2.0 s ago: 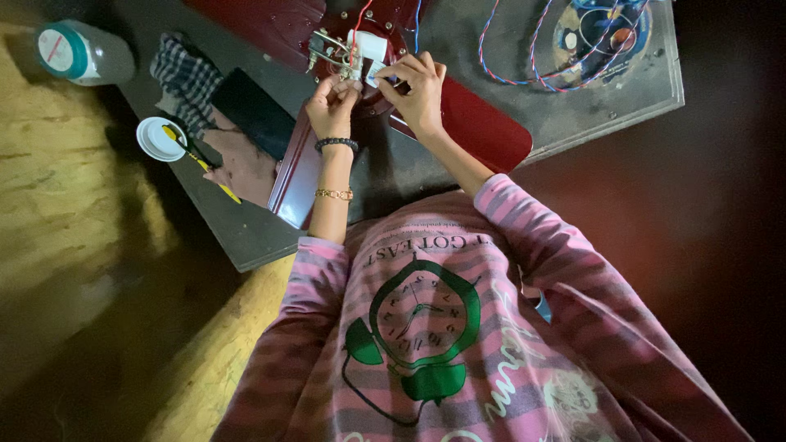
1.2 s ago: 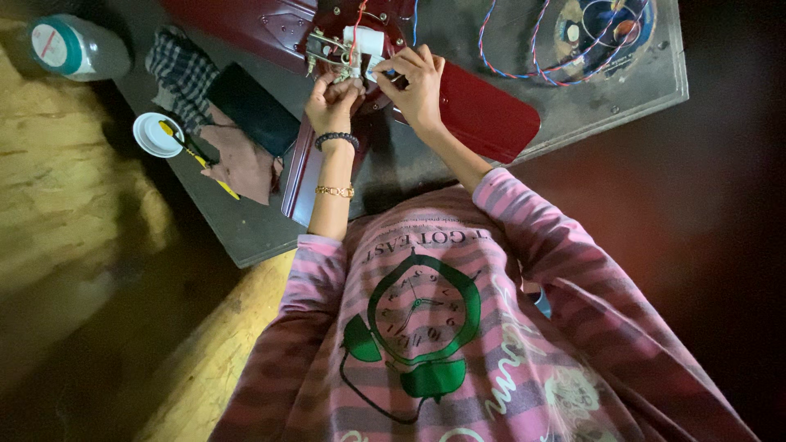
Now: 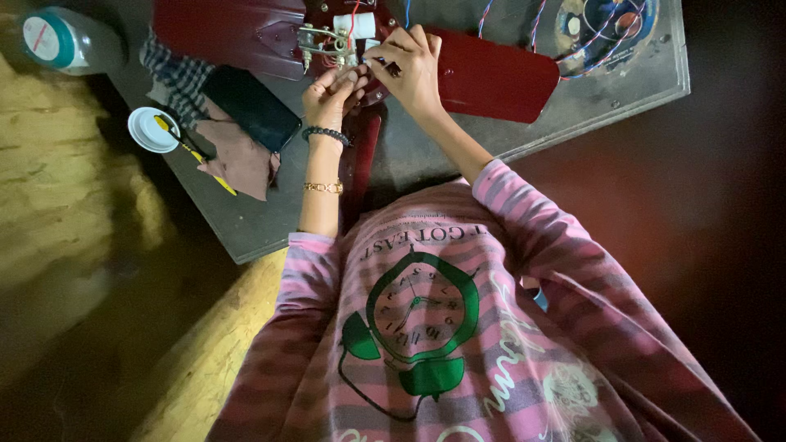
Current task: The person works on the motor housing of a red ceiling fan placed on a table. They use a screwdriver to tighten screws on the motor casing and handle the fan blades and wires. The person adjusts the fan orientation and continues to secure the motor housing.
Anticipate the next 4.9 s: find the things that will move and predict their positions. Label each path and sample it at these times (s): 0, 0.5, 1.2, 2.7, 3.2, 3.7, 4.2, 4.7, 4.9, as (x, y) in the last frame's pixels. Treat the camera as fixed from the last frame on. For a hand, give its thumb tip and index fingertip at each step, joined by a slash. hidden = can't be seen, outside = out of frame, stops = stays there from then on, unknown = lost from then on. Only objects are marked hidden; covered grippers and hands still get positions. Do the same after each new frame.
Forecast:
red ceiling fan: (354, 44) (350, 47) (353, 48) (376, 53) (381, 54) (378, 53) (379, 48) (371, 48) (369, 44)
left hand: (351, 78)/(352, 65) (350, 77)/(351, 68) (346, 74)/(352, 66) (364, 78)/(384, 72) (363, 81)/(382, 75) (362, 75)/(376, 73) (363, 88)/(378, 69) (360, 84)/(381, 61) (362, 81)/(382, 56)
right hand: (370, 61)/(370, 53) (366, 63)/(367, 56) (407, 65)/(397, 38) (397, 85)/(394, 72) (396, 80)/(396, 75) (389, 82)/(390, 73) (421, 103)/(414, 95) (413, 116)/(406, 98) (403, 105)/(401, 96)

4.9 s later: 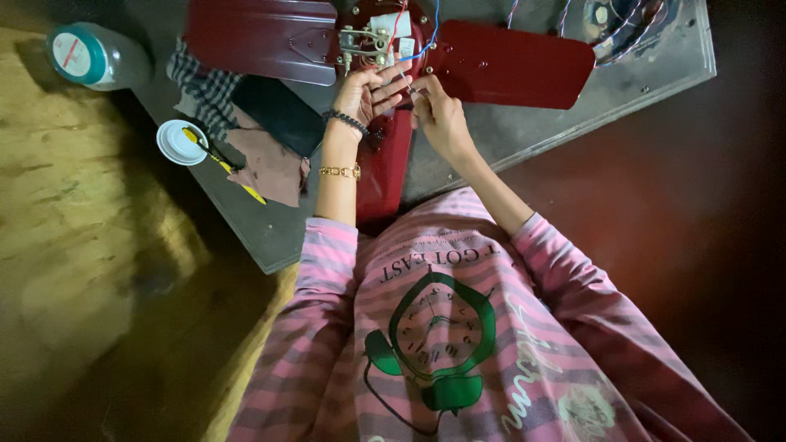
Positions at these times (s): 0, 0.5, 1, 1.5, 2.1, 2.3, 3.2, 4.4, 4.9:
red ceiling fan: (384, 43) (396, 48) (386, 50) (378, 61) (374, 52) (370, 60) (379, 66) (399, 45) (398, 45)
twisted red and blue wire: (565, 20) (578, 34) (568, 27) (557, 22) (582, 6) stops
left hand: (378, 78)/(396, 55) (381, 83)/(395, 71) (381, 78)/(388, 71) (383, 83)/(386, 83) (372, 83)/(371, 81) (371, 85)/(369, 85) (346, 88)/(370, 84) (356, 66)/(379, 63) (353, 62)/(383, 57)
right hand: (420, 100)/(418, 91) (419, 74)/(425, 49) (428, 64)/(432, 54) (434, 45)/(437, 11) (432, 82)/(425, 70) (431, 83)/(426, 68) (355, 37)/(375, 28) outside (426, 0)/outside

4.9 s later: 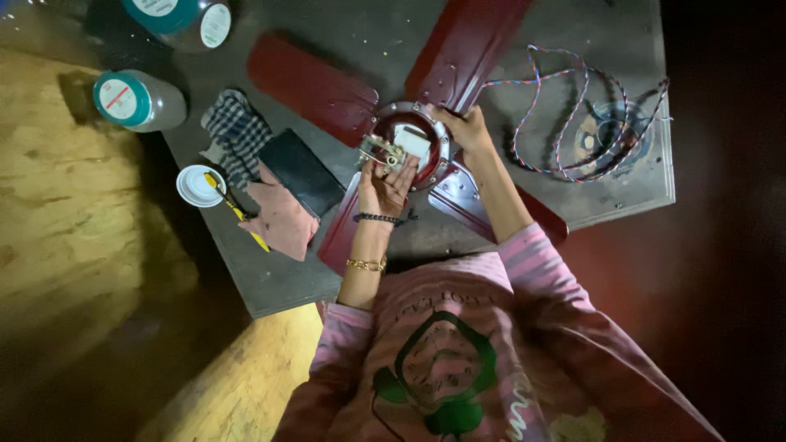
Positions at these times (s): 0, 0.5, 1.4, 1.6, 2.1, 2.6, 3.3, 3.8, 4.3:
red ceiling fan: (409, 144) (410, 116) (404, 77) (398, 75) (395, 81) (391, 77) (402, 94) (424, 152) (432, 176)
left hand: (370, 157)/(395, 151) (364, 134)/(397, 136) (362, 112)/(386, 118) (353, 122)/(373, 127) (382, 142)/(376, 135) (383, 132)/(383, 121) (396, 146)/(388, 123) (420, 185)/(416, 179) (431, 206)/(426, 209)
right hand: (433, 112)/(436, 107) (449, 82)/(466, 65) (437, 41)/(452, 33) (433, 42)/(448, 33) (429, 47)/(443, 38) (422, 45)/(436, 42) (437, 61)/(446, 54) (449, 114)/(453, 105) (452, 140)/(453, 130)

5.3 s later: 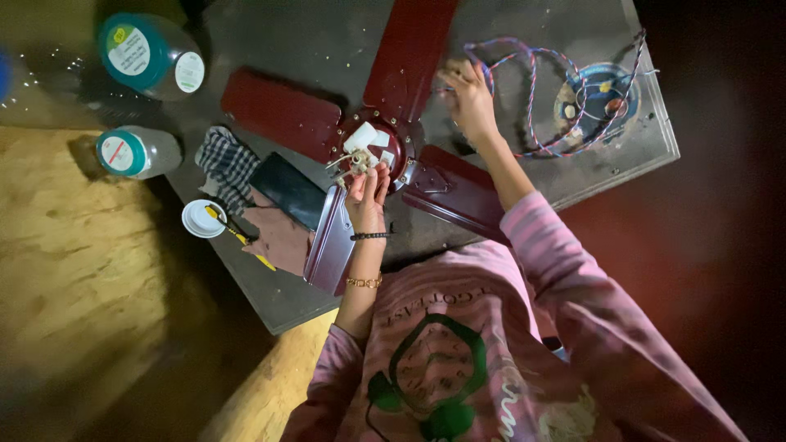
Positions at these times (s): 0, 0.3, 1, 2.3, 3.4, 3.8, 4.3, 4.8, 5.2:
red ceiling fan: (372, 150) (370, 143) (363, 129) (382, 121) (373, 117) (376, 122) (371, 119) stops
small black-handled screwdriver: (467, 131) (467, 131) (467, 131) (467, 131) (396, 160) (395, 155) (401, 151) stops
twisted red and blue wire: (553, 98) (548, 94) (551, 78) (597, 54) (541, 95) stops
left hand: (371, 173)/(377, 167) (377, 180)/(377, 166) (441, 73)/(378, 16) (440, 58)/(372, 6) (375, 147)/(380, 133) (375, 149)/(383, 126) (378, 160)/(382, 125) stops
right hand: (445, 102)/(440, 79) (447, 81)/(443, 76) (449, 80)/(447, 62) (524, 7)/(525, 5) (415, 150)/(407, 135) (413, 158)/(401, 144) (409, 154)/(399, 144) stops

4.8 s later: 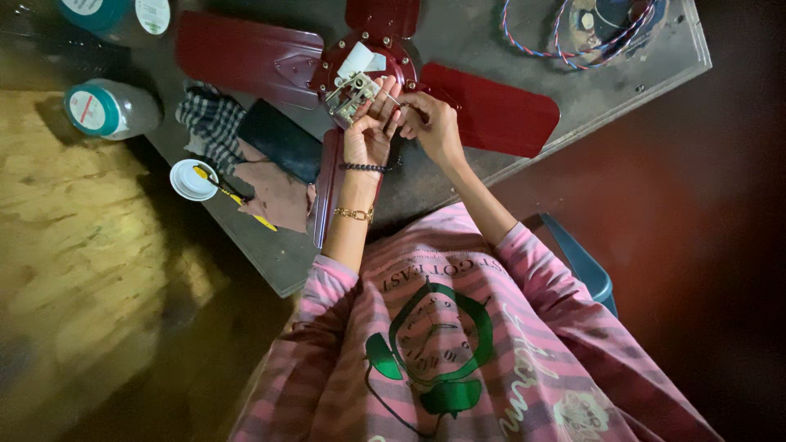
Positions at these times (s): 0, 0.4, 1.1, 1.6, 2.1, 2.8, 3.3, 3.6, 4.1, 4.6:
left hand: (377, 119)/(379, 81) (376, 119)/(378, 80) (384, 126)/(383, 85) (381, 121)/(382, 81) (377, 124)/(379, 83) (381, 94)/(376, 84) (377, 93)/(373, 86) (374, 91)/(371, 81) (378, 88)/(376, 79) (374, 100)/(368, 80)
right hand: (410, 111)/(400, 101) (408, 112)/(399, 99) (409, 114)/(407, 104) (407, 110)/(404, 101) (402, 106)/(401, 97) (401, 122)/(390, 94) (399, 117)/(395, 127) (391, 117)/(393, 123) (393, 112)/(400, 110) (395, 110)/(406, 102)

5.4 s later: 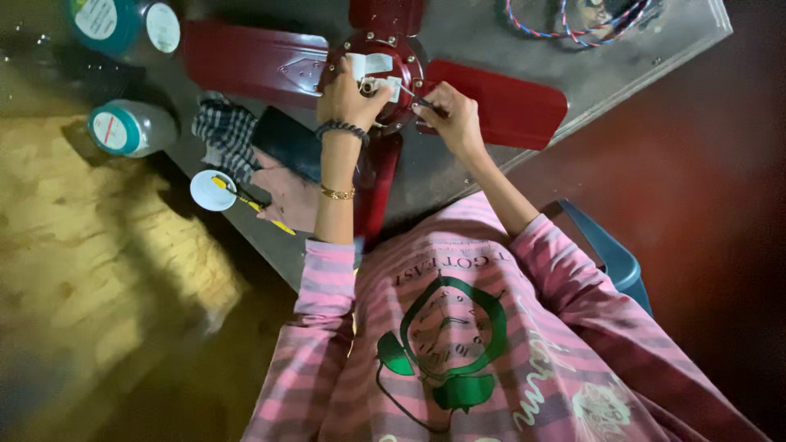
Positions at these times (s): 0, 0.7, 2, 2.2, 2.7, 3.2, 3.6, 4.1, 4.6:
red ceiling fan: (376, 79) (381, 81) (386, 79) (385, 78) (385, 77) (390, 92) (372, 142) stops
small black-handled screwdriver: (424, 102) (416, 110) (410, 109) (415, 106) (445, 156) (426, 159) hidden hidden hidden
left hand: (390, 89)/(347, 65) (380, 101)/(354, 46) (381, 97)/(356, 43) (382, 96)/(355, 44) (383, 86)/(363, 29) (382, 82)/(359, 31) (425, 184)/(425, 165) (442, 173)/(443, 163) (430, 137)/(446, 135)
right hand: (417, 107)/(428, 108) (415, 115)/(417, 117) (415, 113)/(414, 114) (421, 112)/(420, 113) (451, 166)/(449, 159) (430, 161)/(431, 152) (454, 180)/(444, 171) (519, 112)/(512, 105) (538, 78)/(541, 58)

